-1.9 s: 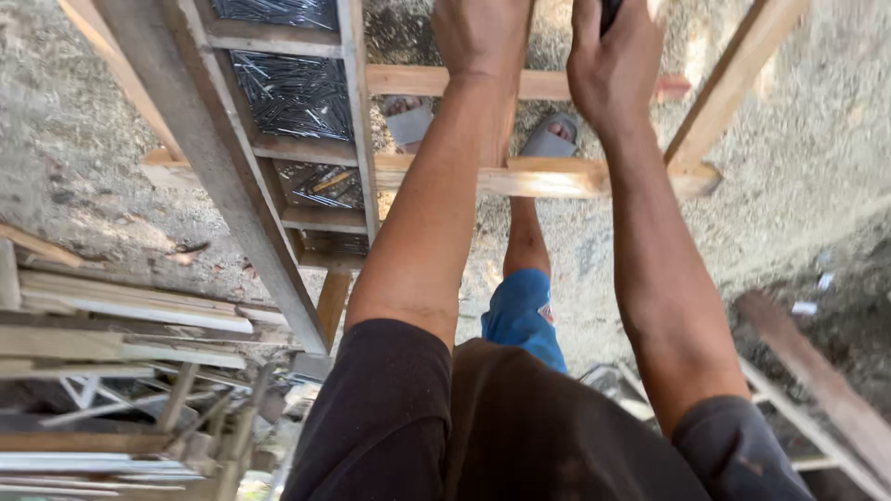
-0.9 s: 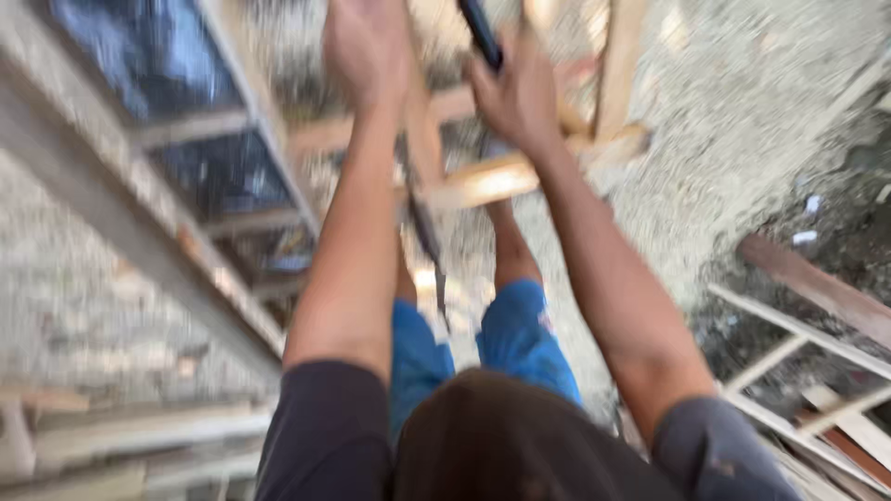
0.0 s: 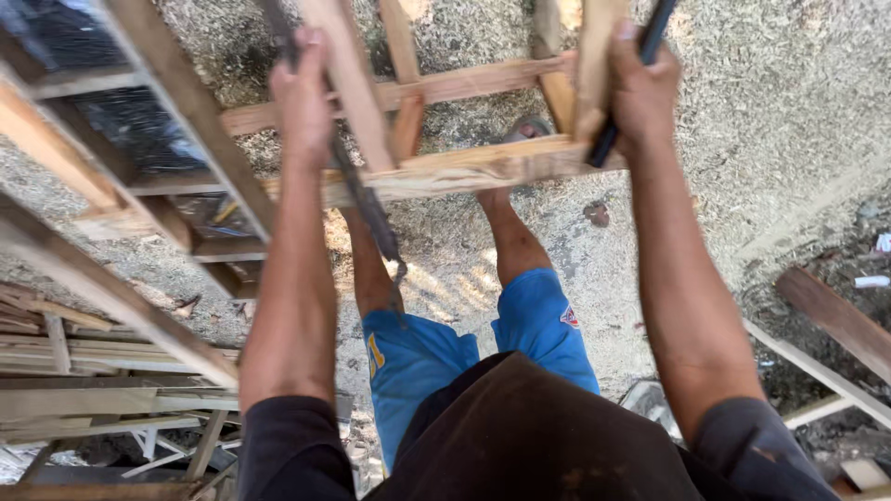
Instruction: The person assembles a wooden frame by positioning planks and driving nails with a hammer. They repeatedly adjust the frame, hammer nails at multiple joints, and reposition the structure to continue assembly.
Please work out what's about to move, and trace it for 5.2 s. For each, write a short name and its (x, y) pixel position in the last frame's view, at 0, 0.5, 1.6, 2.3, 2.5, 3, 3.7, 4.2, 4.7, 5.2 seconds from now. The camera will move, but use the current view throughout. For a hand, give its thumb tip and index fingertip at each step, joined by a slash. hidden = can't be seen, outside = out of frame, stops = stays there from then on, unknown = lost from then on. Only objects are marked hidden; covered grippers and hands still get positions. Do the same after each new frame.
claw hammer with black handle: (647, 49) (770, 188) (693, 156) (649, 250) stops
long metal bar clamp: (320, 118) hidden hidden (339, 67) (377, 65) (467, 138) (458, 184) (463, 178) (460, 178) (422, 286)
wooden frame: (445, 170) (533, 151) (520, 149) (496, 136) stops
wooden nail caddy with compartments: (111, 118) (111, 118) (111, 118) (111, 118) (111, 118) (294, 137) (302, 108) stops
left hand: (315, 35)/(323, 39) outside (453, 49)/(418, 3) (420, 41)/outside (445, 62)/(391, 1) (249, 233)/(154, 191) (479, 100)/(430, 82) (464, 85)/(435, 62) (459, 82)/(447, 85) (413, 256)/(401, 227)
right hand: (621, 20)/(615, 51) (774, 108)/(756, 132) (666, 165)/(679, 162) outside/(296, 480) (333, 219)/(368, 186) (464, 277)/(488, 268) (459, 249)/(455, 256) (435, 230)/(436, 226) (453, 234)/(469, 220) (444, 369)/(468, 363)

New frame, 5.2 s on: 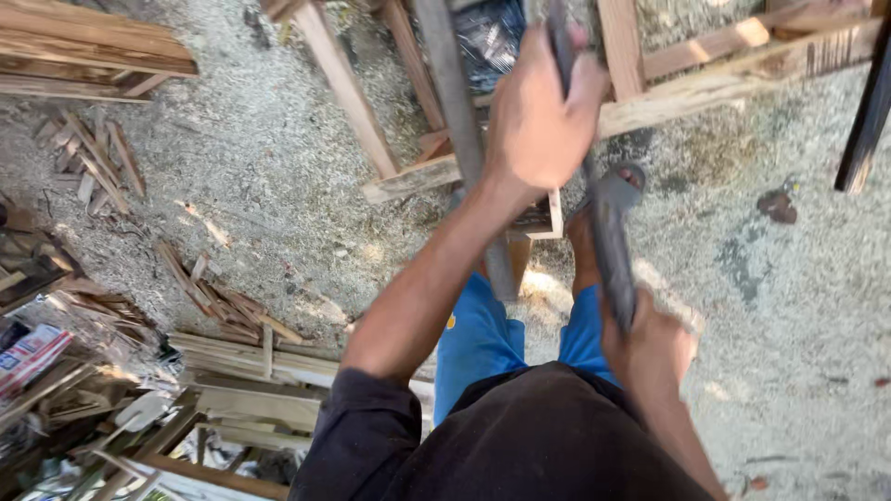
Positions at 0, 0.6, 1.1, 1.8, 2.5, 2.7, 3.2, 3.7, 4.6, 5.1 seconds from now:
long metal bar clamp: (585, 153) (360, 135) (360, 152) (402, 174) (416, 174) (420, 167) (417, 176) (432, 171) (443, 162) (443, 164)
left hand: (583, 56)/(573, 41) (378, 146)/(373, 136) (368, 107)/(372, 104) (395, 215)/(412, 214) (439, 196)/(445, 210) (448, 193)/(449, 217) (448, 191)/(446, 192) (451, 190)/(450, 199) (460, 194)/(463, 207) (457, 199)/(461, 214)
right hand: (603, 305)/(631, 304) (412, 267)/(427, 265) (392, 258)/(411, 260) (433, 238)/(440, 230) (438, 263)/(448, 255) (470, 253)/(470, 240) (446, 285)/(448, 279) (495, 248)/(502, 242) (458, 246)/(456, 242) (480, 242)/(454, 263)

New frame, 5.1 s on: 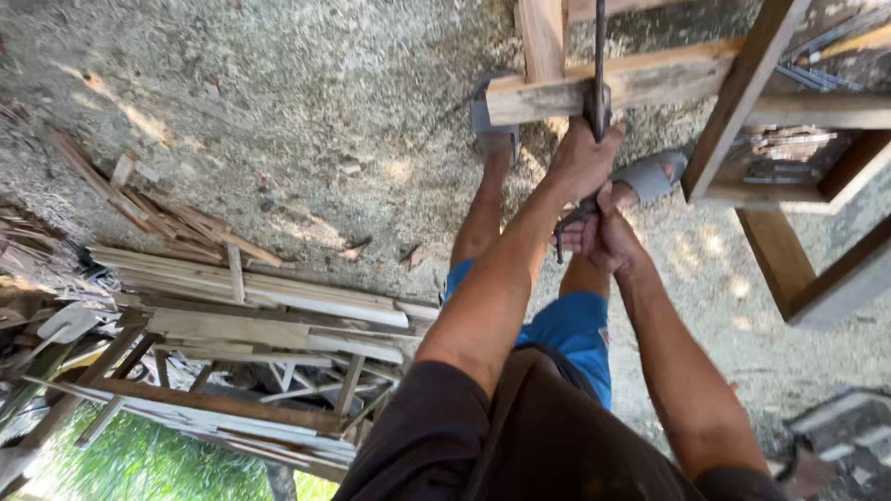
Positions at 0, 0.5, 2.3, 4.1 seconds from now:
long metal bar clamp: (599, 63) (582, 59) outside outside
left hand: (620, 127)/(606, 149) (614, 126)/(600, 119) outside (670, 61)/(628, 91)
right hand: (607, 186)/(560, 212) (597, 192)/(569, 219) outside outside

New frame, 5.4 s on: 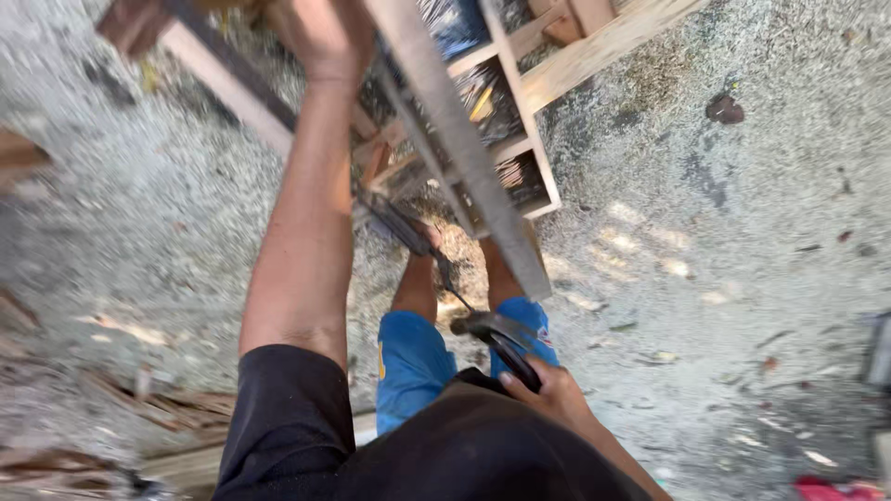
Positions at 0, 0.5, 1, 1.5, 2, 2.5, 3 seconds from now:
claw hammer with black handle: (505, 349) (524, 347) (505, 327) (431, 275) (389, 271) (375, 239) (402, 256)
right hand: (505, 377)/(515, 376) (527, 372)/(531, 371) (497, 355)/(509, 355) (410, 313)/(418, 311) (375, 298)/(387, 281) (383, 283)/(394, 284) (385, 299)/(390, 306)

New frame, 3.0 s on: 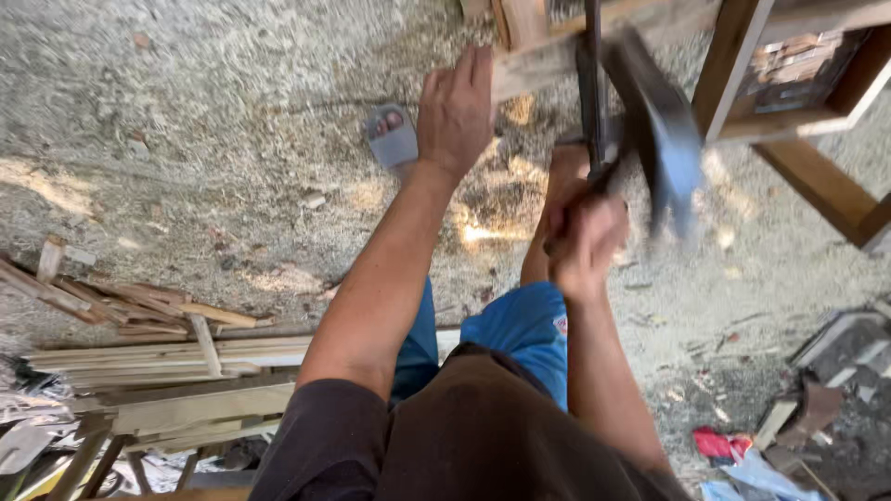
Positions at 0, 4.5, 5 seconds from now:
claw hammer with black handle: (626, 150) outside (517, 282)
right hand: (588, 210)/(557, 221) outside (493, 269)/(484, 305)

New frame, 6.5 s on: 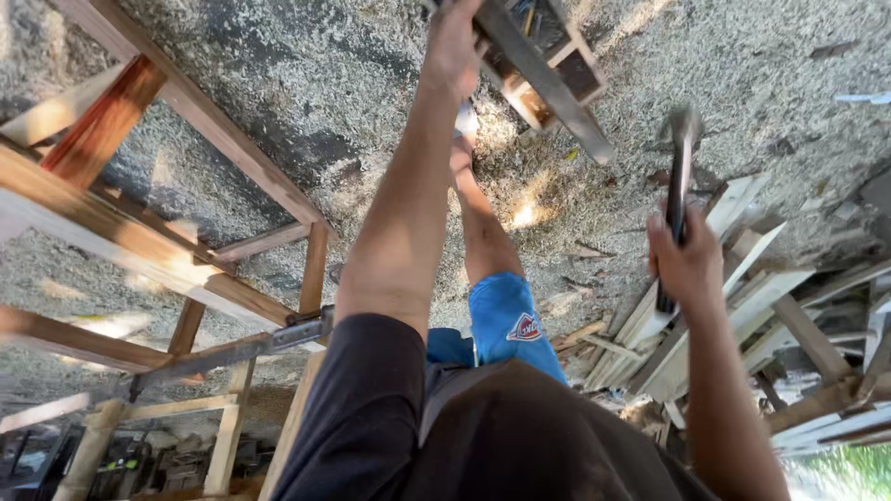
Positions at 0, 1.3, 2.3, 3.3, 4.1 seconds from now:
claw hammer with black handle: (678, 195) (556, 46) stops
long metal bar clamp: (230, 355) (222, 337) (260, 328) (332, 291) (264, 324)
wooden frame: (153, 223) (153, 223) (153, 223) (153, 223) (282, 269)
wooden nail caddy with compartments: (529, 49) (511, 27) stops
left hand: outside (222, 326)/(233, 326) (222, 334)/(233, 322) (349, 269)/(357, 267) (351, 335)/(313, 338)
right hand: (654, 222)/(663, 214) (406, 293)/(430, 290) (421, 254)/(421, 246) (402, 219)/(409, 197) (221, 267)/(227, 251)

